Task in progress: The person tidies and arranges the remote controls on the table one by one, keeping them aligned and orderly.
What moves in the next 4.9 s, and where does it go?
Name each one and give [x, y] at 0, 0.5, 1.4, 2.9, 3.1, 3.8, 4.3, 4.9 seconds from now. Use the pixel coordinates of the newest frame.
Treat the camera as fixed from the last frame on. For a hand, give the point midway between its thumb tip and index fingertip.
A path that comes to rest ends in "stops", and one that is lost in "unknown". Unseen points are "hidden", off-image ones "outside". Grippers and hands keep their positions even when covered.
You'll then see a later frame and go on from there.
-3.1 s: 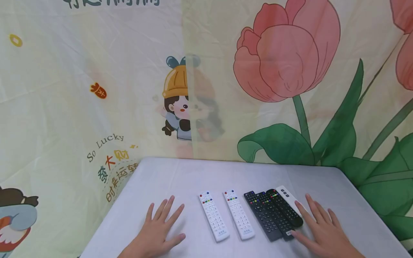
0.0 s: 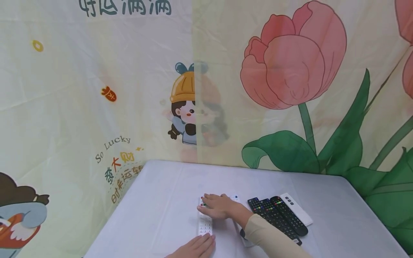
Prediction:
white remote control with colored buttons: [205, 221] [198, 221] [185, 221] [169, 216] stops
left hand: outside outside outside [168, 252] stops
right hand: [198, 204] [197, 203] [186, 205] [168, 202] stops

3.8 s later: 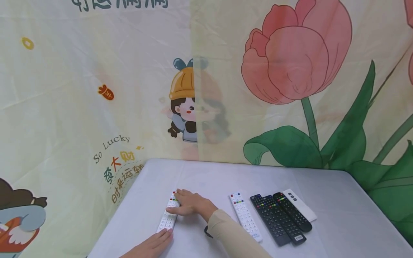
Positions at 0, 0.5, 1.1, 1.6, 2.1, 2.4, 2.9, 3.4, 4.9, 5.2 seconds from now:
right hand: [169, 202] [169, 202] [169, 201] [170, 200] [170, 200] [170, 200] [171, 200] [170, 201] [172, 193] [174, 192]

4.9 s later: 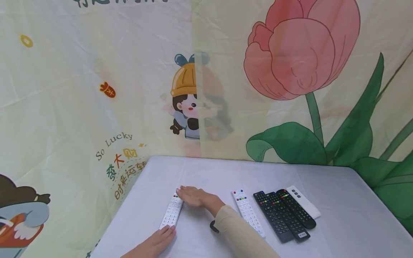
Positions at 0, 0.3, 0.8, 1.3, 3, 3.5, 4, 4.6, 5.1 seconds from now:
left hand: [174, 249] [174, 249] [175, 248] [174, 246] outside outside outside [257, 256] outside
right hand: [175, 191] [176, 189] [177, 188] [179, 186] [219, 235] [234, 213] [235, 191] [232, 196] [232, 199]

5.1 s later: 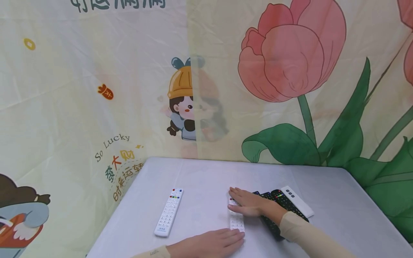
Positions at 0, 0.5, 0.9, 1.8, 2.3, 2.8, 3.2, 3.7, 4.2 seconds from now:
white remote control with colored buttons: [236, 215] [224, 214] [218, 214] [202, 214] [194, 214] [190, 214] stops
left hand: [237, 257] [219, 253] [212, 252] [197, 253] [190, 252] [186, 253] [184, 254] unknown
right hand: [227, 199] [223, 199] [216, 199] [199, 199] unknown

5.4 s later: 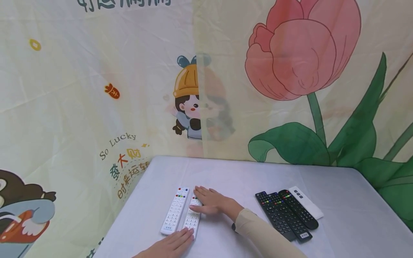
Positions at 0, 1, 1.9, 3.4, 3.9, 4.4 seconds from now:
black rectangular remote control: [275, 216] [275, 216] [275, 216] [275, 216] [275, 216] [282, 223]

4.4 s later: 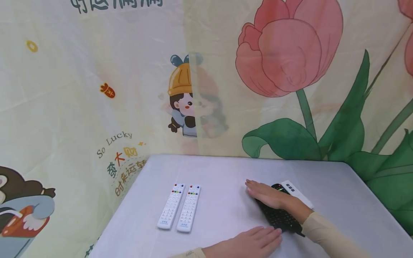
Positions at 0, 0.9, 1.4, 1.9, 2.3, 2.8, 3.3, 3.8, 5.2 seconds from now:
black rectangular remote control: [267, 211] [267, 209] [265, 209] [261, 208] [255, 207] [249, 208] [243, 208] [234, 210] [211, 206]
left hand: [276, 256] [285, 251] [282, 249] [273, 250] [262, 249] [254, 250] unknown
right hand: [245, 186] [250, 191] [250, 191] [251, 191] [250, 190] [247, 190] [242, 192] [234, 195] unknown

